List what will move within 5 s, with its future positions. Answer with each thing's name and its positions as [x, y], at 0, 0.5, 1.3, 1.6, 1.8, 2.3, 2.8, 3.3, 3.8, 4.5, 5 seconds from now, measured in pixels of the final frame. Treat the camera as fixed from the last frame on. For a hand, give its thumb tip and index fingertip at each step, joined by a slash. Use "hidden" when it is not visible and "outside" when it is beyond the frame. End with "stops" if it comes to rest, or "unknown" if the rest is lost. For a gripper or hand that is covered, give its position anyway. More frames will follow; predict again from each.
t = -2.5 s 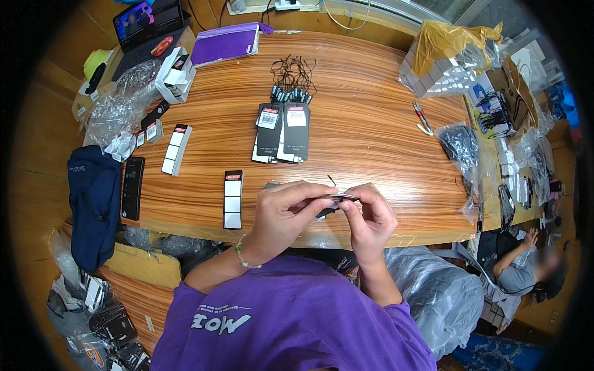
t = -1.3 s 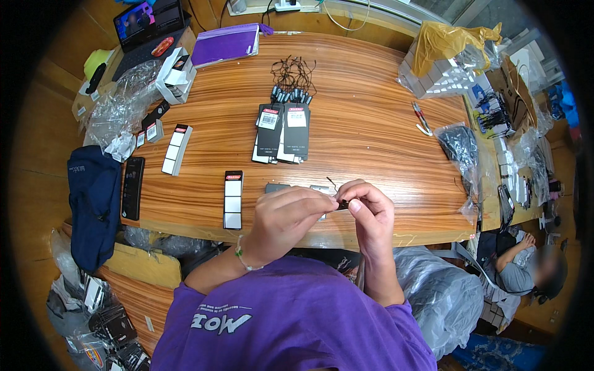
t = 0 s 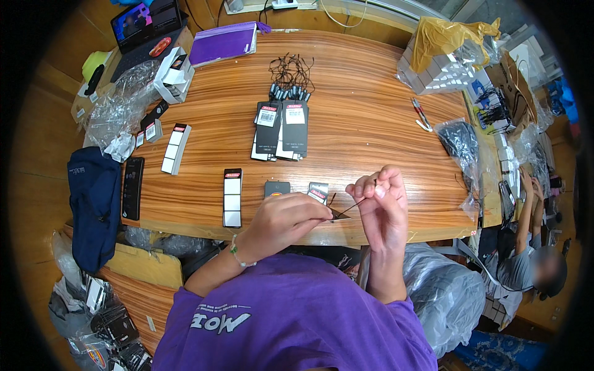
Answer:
black hang tag with barcode label: [334, 215] [327, 215] [333, 197] [332, 193] [335, 194] [348, 194] [327, 210] [331, 205] [319, 208] [338, 213] [344, 204]
black string with plastic seal: [353, 206] [340, 207] [353, 205] [334, 208] [338, 208] [347, 215] [329, 218] [340, 182] [342, 187] [355, 191] [351, 189]
narrow tag with white panels: [232, 198] [232, 198] [230, 199] [273, 191] [301, 189] [310, 188] [311, 188] [328, 186] [331, 189] [306, 177] [315, 188]
left hand: [320, 220]/[325, 216] [318, 218]/[320, 203] [228, 187]/[221, 169] [277, 177]/[272, 167] [324, 185]/[320, 175] [326, 187]/[329, 175] [324, 189]/[325, 177] [325, 193]/[327, 183] [325, 195]/[329, 186] [324, 201]/[331, 195] [327, 196]/[325, 183]
right hand: [376, 189]/[382, 176] [394, 184]/[398, 165] [370, 185]/[387, 165] [348, 189]/[364, 171] [349, 188]/[366, 172] [346, 184]/[363, 168] [342, 178]/[361, 167] [343, 179]/[353, 172] [340, 190]/[348, 187] [382, 176]/[376, 176] [429, 157]/[414, 152]

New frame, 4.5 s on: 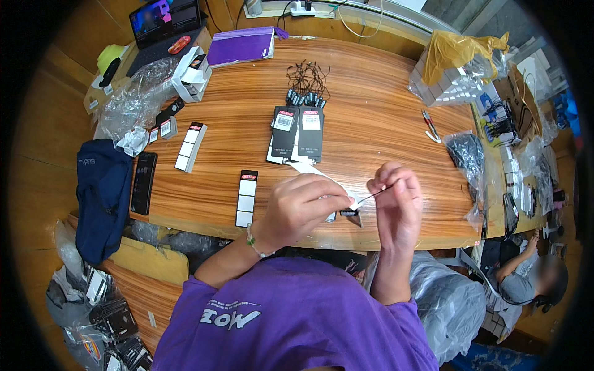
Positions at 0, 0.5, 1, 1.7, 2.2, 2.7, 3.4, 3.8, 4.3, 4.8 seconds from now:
black hang tag with barcode label: [353, 217] [359, 208] [370, 196] [349, 202] [344, 197] [337, 222] [331, 194] [315, 191] [283, 133] [279, 131]
black string with plastic seal: [369, 197] [367, 194] [368, 198] [348, 183] [345, 188] [349, 207] [360, 152] [357, 140] [314, 64] hidden
narrow tag with white panels: [325, 181] [332, 192] hidden hidden hidden hidden hidden hidden hidden hidden
left hand: [338, 205]/[346, 200] [342, 200]/[341, 188] [365, 211]/[363, 191] [346, 188]/[347, 180] [346, 192]/[345, 189] [346, 204]/[346, 205] [329, 189]/[327, 160] [317, 181]/[320, 159] [280, 122]/[281, 108] [255, 131]/[242, 103]
right hand: [396, 183]/[390, 183] [439, 166]/[427, 161] [437, 161]/[428, 156] [369, 190]/[374, 184] [356, 194]/[365, 187] [349, 207]/[352, 200] [359, 157]/[342, 162] [379, 122]/[368, 125] [331, 32]/[325, 34] [357, 84]/[358, 74]

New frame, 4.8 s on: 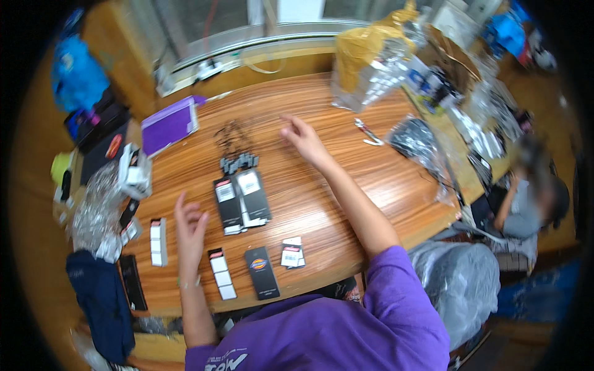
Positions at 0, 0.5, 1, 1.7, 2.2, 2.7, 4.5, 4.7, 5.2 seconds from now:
clear plastic bag of strings: [420, 148] [421, 151] [409, 141] [414, 144] [407, 141] [408, 140] [418, 154] stops
bunch of black seal strings: hidden hidden hidden hidden hidden hidden [493, 106] [499, 106] [391, 177]
left hand: [206, 215]/[185, 193] [193, 248]/[164, 229] [191, 255]/[161, 237] [193, 251]/[163, 232] [180, 258]/[152, 242] [181, 250]/[156, 234] [174, 252]/[151, 237] stops
right hand: [281, 130]/[280, 118] [453, 182]/[453, 178] [417, 161]/[426, 152] [434, 161]/[434, 158] [425, 150]/[424, 139] [414, 145]/[425, 133] [515, 79]/[513, 72] [530, 71]/[525, 60] [408, 161]/[408, 153]

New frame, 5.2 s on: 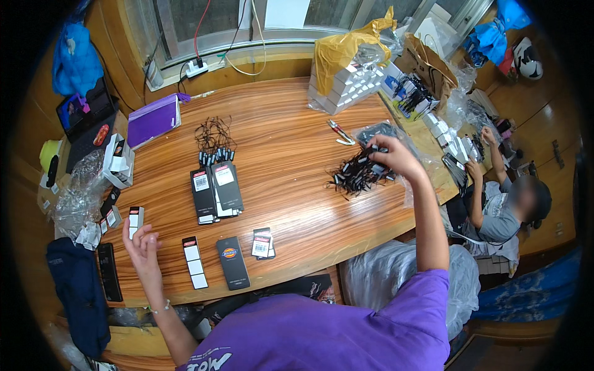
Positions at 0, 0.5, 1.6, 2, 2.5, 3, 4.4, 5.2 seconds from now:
bunch of black seal strings: [360, 172] [352, 180] [352, 180] [352, 180] [342, 176] [359, 165] [342, 173] [313, 189]
left hand: [149, 235]/[129, 219] [153, 233]/[132, 216] [147, 233]/[127, 217] [148, 233]/[126, 216] [144, 257]/[118, 239] [137, 280]/[113, 262] [201, 259]/[196, 242] [235, 264]/[224, 239]
right hand: [375, 154]/[374, 147] [395, 174]/[395, 164] [400, 176]/[403, 173] [412, 148]/[414, 148] [345, 184]/[347, 171] [384, 134]/[387, 127] [374, 129]/[374, 122] [264, 249]/[267, 232]

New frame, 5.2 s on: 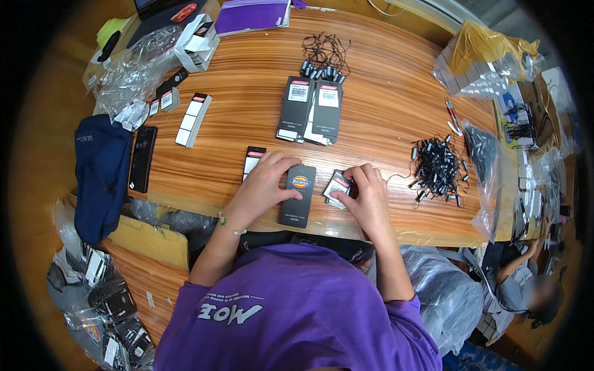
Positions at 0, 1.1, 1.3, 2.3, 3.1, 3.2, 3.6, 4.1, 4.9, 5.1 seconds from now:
black Dickies hang tag: [297, 196] [327, 191] [326, 190] [373, 218] [359, 174] [358, 175] [361, 173] [351, 150] [373, 187] [418, 186]
small barcode tag: [337, 187] [331, 178] [326, 177] [380, 214] [362, 170] [362, 171] [365, 171] hidden hidden hidden
black string with plastic seal: hidden [414, 152] [415, 152] [400, 191] [386, 185] [385, 186] [362, 201] [362, 204] [387, 197] [424, 197]
left hand: [299, 196]/[299, 165] [322, 181]/[326, 157] [319, 181]/[319, 159] [377, 212]/[386, 206] [355, 171]/[359, 152] [355, 172]/[359, 153] [354, 176]/[360, 162] [360, 181]/[372, 175] [362, 195]/[377, 175] [284, 147]/[282, 125]
right hand: [337, 194]/[349, 178] [412, 152]/[417, 147] [419, 152]/[420, 144] [449, 166]/[453, 162] [374, 177]/[386, 171] [372, 176]/[384, 169] [375, 176]/[390, 165] [384, 175]/[387, 160] [457, 177]/[458, 170] [450, 186]/[457, 172]

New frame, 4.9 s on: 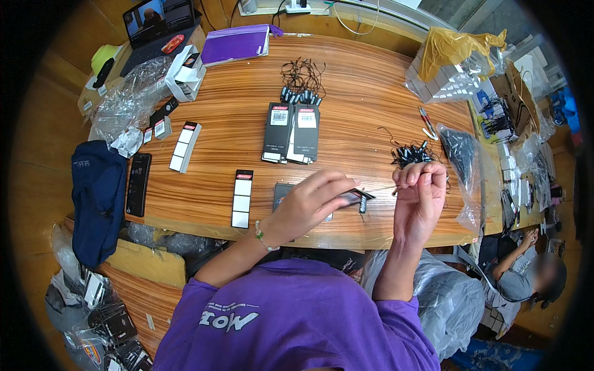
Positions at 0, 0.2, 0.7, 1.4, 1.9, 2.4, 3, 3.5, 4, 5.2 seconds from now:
black Dickies hang tag: [353, 197] [393, 190] [369, 193] [365, 203] [367, 208] [372, 200] [378, 190] [386, 193] [358, 201] [345, 225]
black string with plastic seal: [365, 203] [400, 200] [398, 202] [364, 217] [363, 217] [361, 213] [386, 193] [378, 193] [370, 191] hidden
narrow tag with white panels: [242, 198] [242, 198] [241, 199] [344, 193] [348, 196] [351, 164] [366, 182] [387, 197] hidden hidden
left hand: [343, 205]/[355, 185] [269, 168]/[267, 148] [240, 186]/[239, 164] [356, 193]/[355, 185] [360, 198]/[364, 188] [365, 202]/[375, 195] [371, 202]/[374, 184] [376, 201]/[377, 178] [363, 185]/[370, 178] [370, 212]/[376, 211]
right hand: [428, 176]/[429, 170] [423, 185]/[429, 172] [421, 184]/[429, 169] [371, 196]/[383, 181] [375, 194]/[388, 182] [386, 190]/[383, 184] [445, 178]/[438, 174] [441, 181]/[437, 167] [380, 193]/[388, 182] [370, 214]/[382, 201]

